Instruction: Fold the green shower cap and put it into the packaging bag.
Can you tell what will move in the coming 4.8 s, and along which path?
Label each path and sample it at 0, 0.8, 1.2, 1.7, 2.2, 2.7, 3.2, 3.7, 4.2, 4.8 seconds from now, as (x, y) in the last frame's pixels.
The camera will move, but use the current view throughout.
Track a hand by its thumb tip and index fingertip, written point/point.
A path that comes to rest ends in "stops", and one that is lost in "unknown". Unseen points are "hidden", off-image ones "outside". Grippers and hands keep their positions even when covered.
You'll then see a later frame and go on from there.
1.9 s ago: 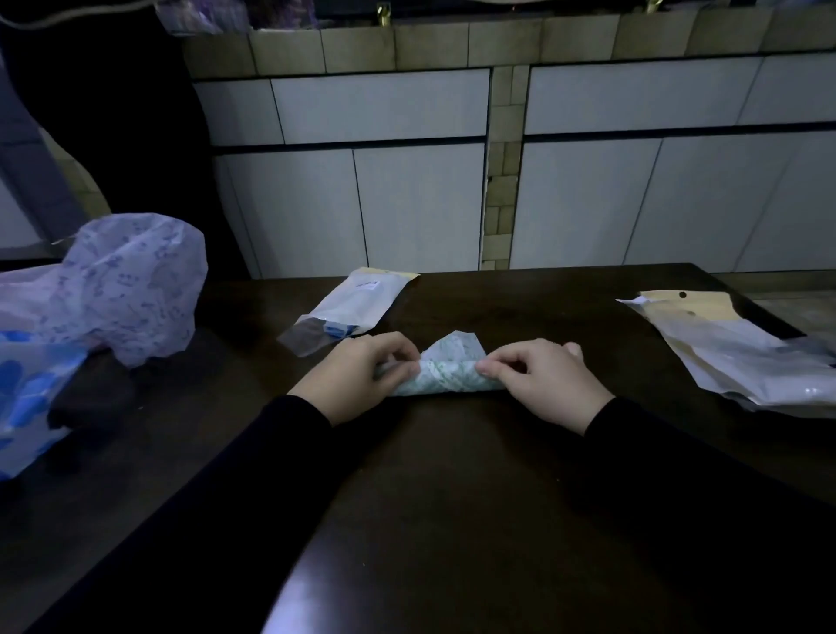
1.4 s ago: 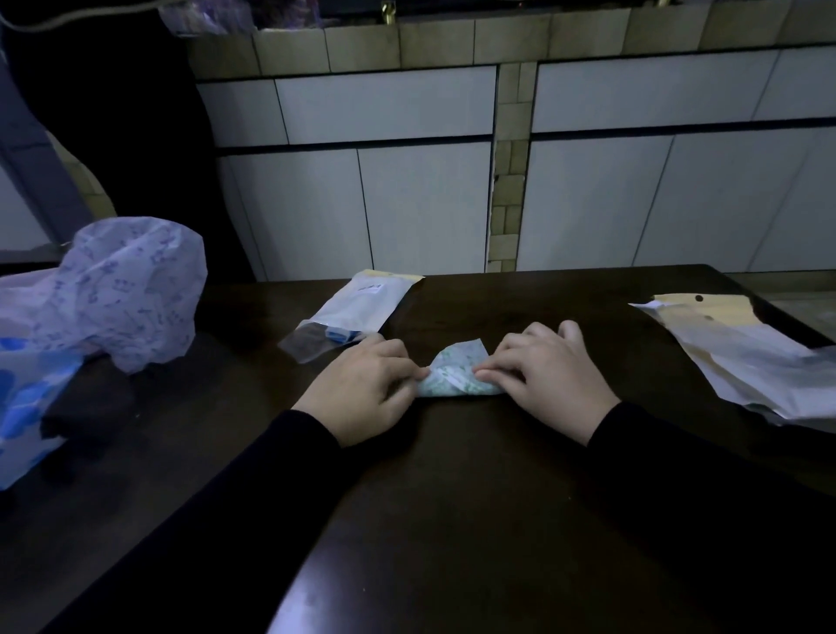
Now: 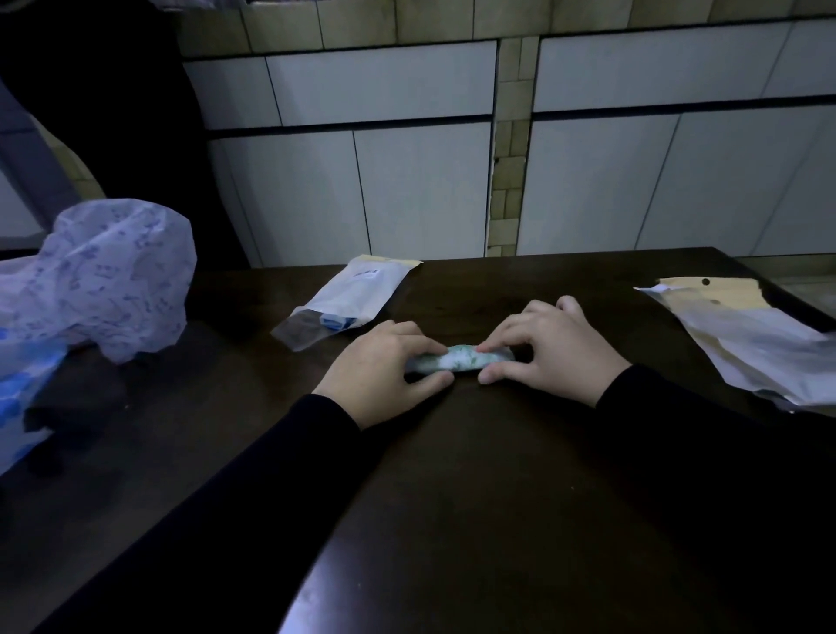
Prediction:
green shower cap: (457, 359) (485, 373) (529, 343) (542, 333) (475, 316) (468, 324) (464, 317) (467, 379) (462, 370) (481, 373)
clear plastic packaging bag: (705, 318) (705, 318) (705, 318) (713, 303) (537, 319) (528, 344) (542, 332) (556, 323) (592, 333) (605, 338)
left hand: (455, 370)/(452, 345) (478, 389)/(477, 362) (508, 360)/(509, 335) (521, 348)/(517, 321) (446, 333)/(443, 316) (445, 341)/(442, 322) (432, 338)/(430, 317) (440, 393)/(440, 380) (439, 375)/(439, 369) (457, 385)/(463, 377)
right hand: (472, 368)/(469, 337) (502, 361)/(491, 343) (652, 322)/(676, 275) (734, 314)/(741, 328) (498, 317)/(513, 327) (558, 380)/(540, 369) (492, 362)/(516, 358) (497, 366)/(511, 368) (490, 361)/(490, 367) (509, 371)/(488, 340)

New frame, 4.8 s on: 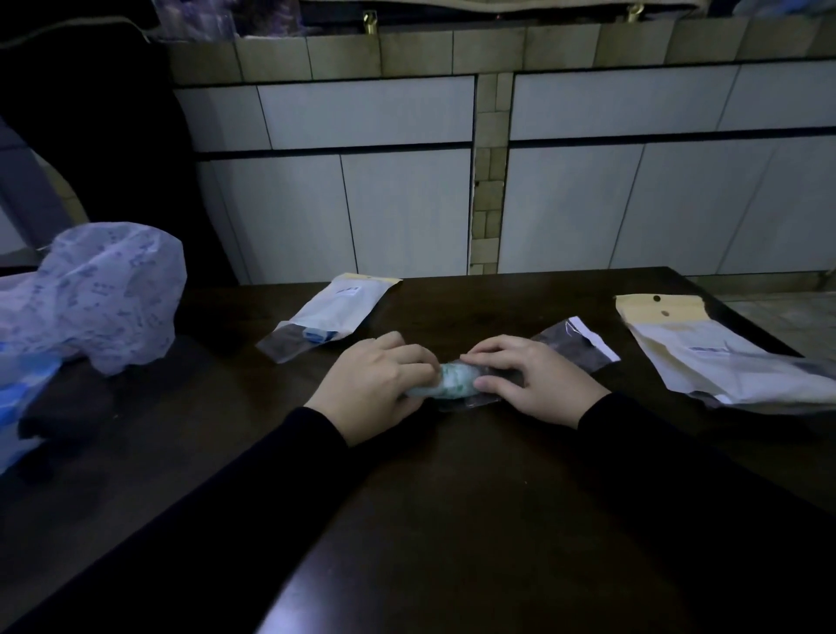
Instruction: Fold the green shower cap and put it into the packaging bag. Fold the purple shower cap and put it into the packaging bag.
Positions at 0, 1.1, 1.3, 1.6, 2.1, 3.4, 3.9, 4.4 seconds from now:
green shower cap: (448, 380) (447, 372) (456, 369) (465, 380) (430, 357) (434, 292) stops
clear plastic packaging bag: (555, 348) (552, 359) (556, 361) (519, 371) (454, 352) (432, 292) stops
purple patterned shower cap: (112, 294) (112, 294) (112, 294) (112, 294) (112, 294) (112, 294) (126, 271) (336, 349)
left hand: (428, 392)/(433, 384) (418, 362)/(398, 364) (410, 348)/(413, 356) (434, 380)/(449, 374) (351, 383)/(337, 360) (81, 298)/(32, 263) (9, 187)/(17, 182) (278, 270)/(287, 276)
right hand: (476, 379)/(457, 351) (466, 379)/(465, 338) (467, 375)/(467, 336) (462, 376)/(459, 342) (437, 352)/(428, 326) (166, 271)/(121, 215) (165, 193)/(159, 198) (349, 276)/(342, 280)

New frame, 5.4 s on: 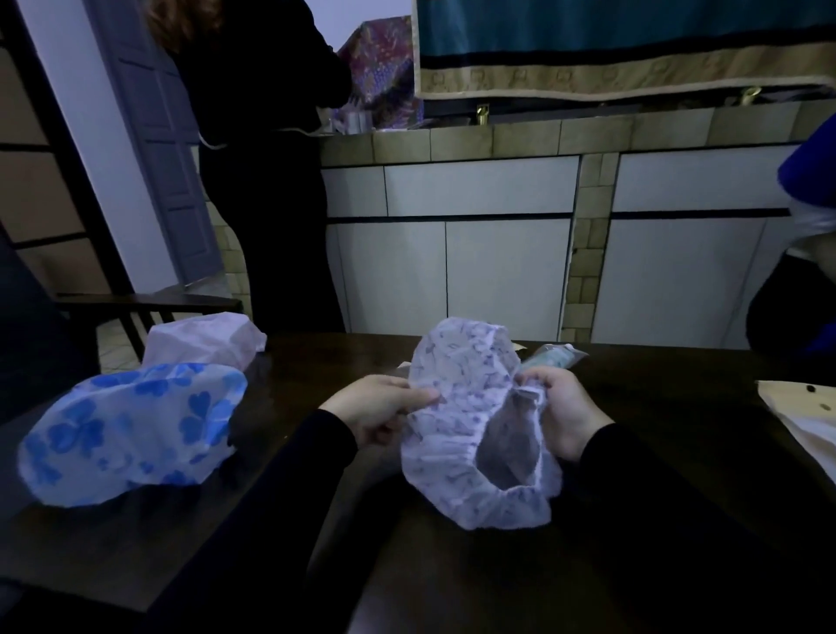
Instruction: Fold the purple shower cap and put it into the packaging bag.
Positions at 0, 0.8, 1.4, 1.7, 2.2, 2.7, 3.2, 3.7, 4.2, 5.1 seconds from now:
purple patterned shower cap: (477, 425) (462, 438) (459, 423) (473, 453) (501, 455) (534, 505) (582, 508) (573, 534) (574, 490) (559, 525)
left hand: (439, 396)/(438, 410) (425, 375)/(421, 382) (385, 363)/(378, 384) (418, 352)/(417, 376) (442, 392)/(424, 396) (491, 390)/(468, 396) (519, 418)/(487, 437) (518, 431)/(510, 401) (477, 389)/(468, 433) (542, 493)/(485, 432)
right hand: (514, 378)/(497, 385) (478, 378)/(465, 385) (516, 374)/(513, 380) (489, 350)/(482, 370) (541, 359)/(550, 390) (496, 380)/(506, 394) (622, 398)/(616, 415) (553, 384)/(543, 380) (621, 371)/(614, 389) (539, 474)/(558, 423)

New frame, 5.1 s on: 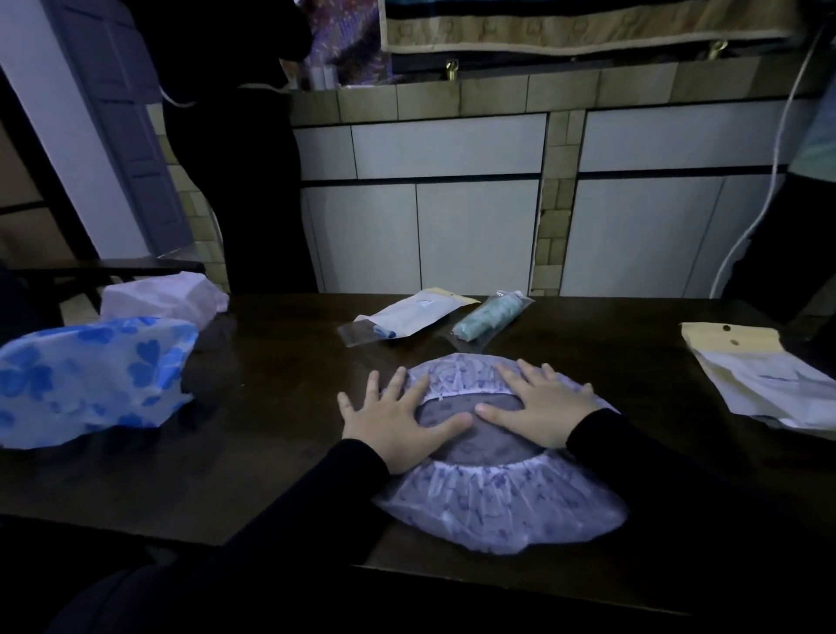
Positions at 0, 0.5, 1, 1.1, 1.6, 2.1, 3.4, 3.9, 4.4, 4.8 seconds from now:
purple patterned shower cap: (494, 451) (490, 466) (487, 459) (484, 455) (487, 466) (480, 467) (476, 429) (463, 385) (459, 385) (467, 385)
left hand: (471, 419)/(429, 373) (481, 415)/(445, 369) (487, 441)/(433, 380) (490, 464)/(433, 392) (492, 521)/(463, 395) (489, 427)/(452, 382) (434, 523)/(451, 452) (407, 372)/(411, 384) (377, 354)/(374, 363) (425, 345)/(414, 367)
right hand: (473, 406)/(498, 364) (478, 399)/(484, 365) (479, 411)/(475, 378) (475, 436)/(491, 392) (480, 442)/(495, 397) (484, 412)/(483, 383) (549, 529)/(517, 481) (533, 395)/(530, 398) (515, 370)/(515, 361) (504, 348)/(509, 357)

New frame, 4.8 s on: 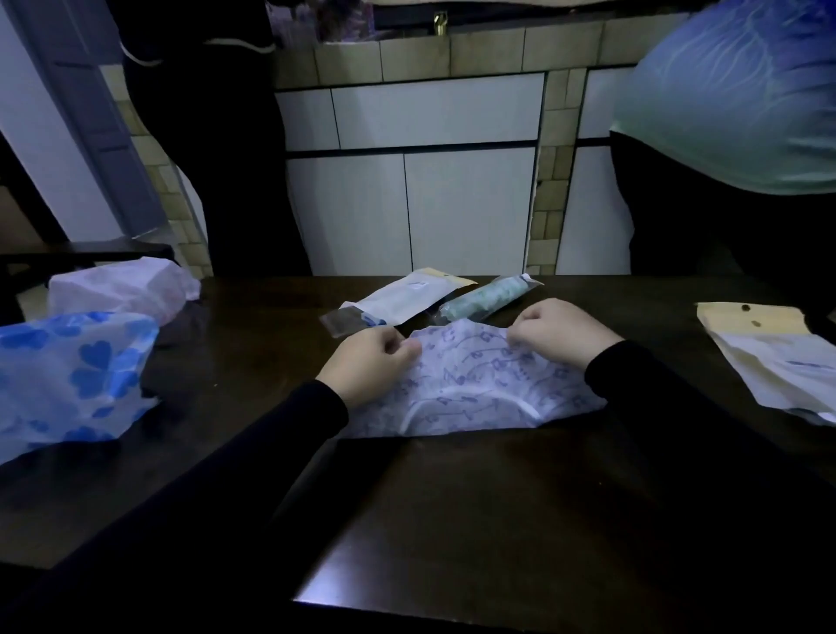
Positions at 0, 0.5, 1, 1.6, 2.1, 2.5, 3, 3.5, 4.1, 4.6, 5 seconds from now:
purple patterned shower cap: (468, 379) (451, 381) (446, 388) (444, 391) (443, 406) (446, 405) (458, 400) (508, 415) (519, 405) (521, 401) (521, 391)
left hand: (420, 336)/(408, 361) (397, 342)/(385, 349) (396, 354)/(388, 371) (404, 351)/(392, 323) (440, 422)/(435, 362) (432, 448)/(429, 372) (448, 448)/(450, 374) (484, 434)/(489, 410) (511, 472)/(516, 449) (508, 469)/(514, 454) (510, 455)/(501, 462)
right hand: (508, 337)/(513, 347) (492, 336)/(496, 343) (487, 346)/(487, 352) (482, 342)/(479, 346) (446, 394)/(440, 355) (481, 397)/(469, 352) (487, 377)/(480, 356) (540, 375)/(519, 349) (549, 480)/(541, 472) (578, 498)/(556, 473) (580, 458)/(583, 474)

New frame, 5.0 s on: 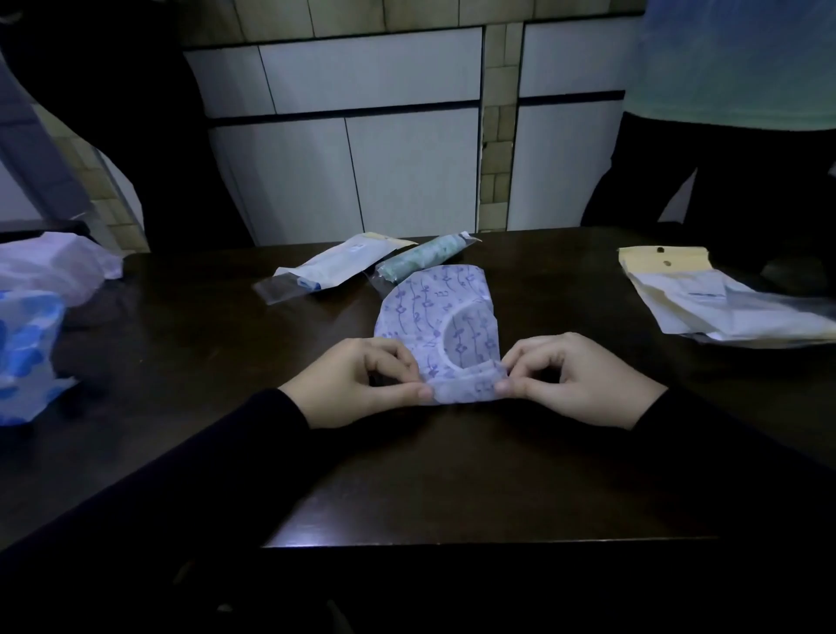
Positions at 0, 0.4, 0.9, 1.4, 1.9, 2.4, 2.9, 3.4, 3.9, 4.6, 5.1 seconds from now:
purple patterned shower cap: (441, 335) (443, 335) (439, 332) (442, 322) (441, 319) (444, 314) (445, 321) (444, 320) (441, 321) (443, 321) (433, 331)
left hand: (433, 395)/(427, 403) (436, 385)/(431, 385) (442, 406)/(444, 378) (431, 354)/(408, 371) (426, 365)/(427, 357) (427, 368)/(425, 360) (424, 347)/(421, 335) (422, 373)/(427, 351) (412, 344)/(406, 350) (413, 366)/(416, 345) (397, 356)/(392, 365)
right hand: (494, 390)/(500, 406) (487, 383)/(503, 343) (484, 399)/(472, 372) (479, 345)/(492, 369) (476, 360)/(474, 359) (479, 369)/(475, 359) (478, 345)/(476, 339) (471, 368)/(465, 344) (474, 343)/(477, 353) (463, 361)/(456, 345) (468, 348)/(466, 355)

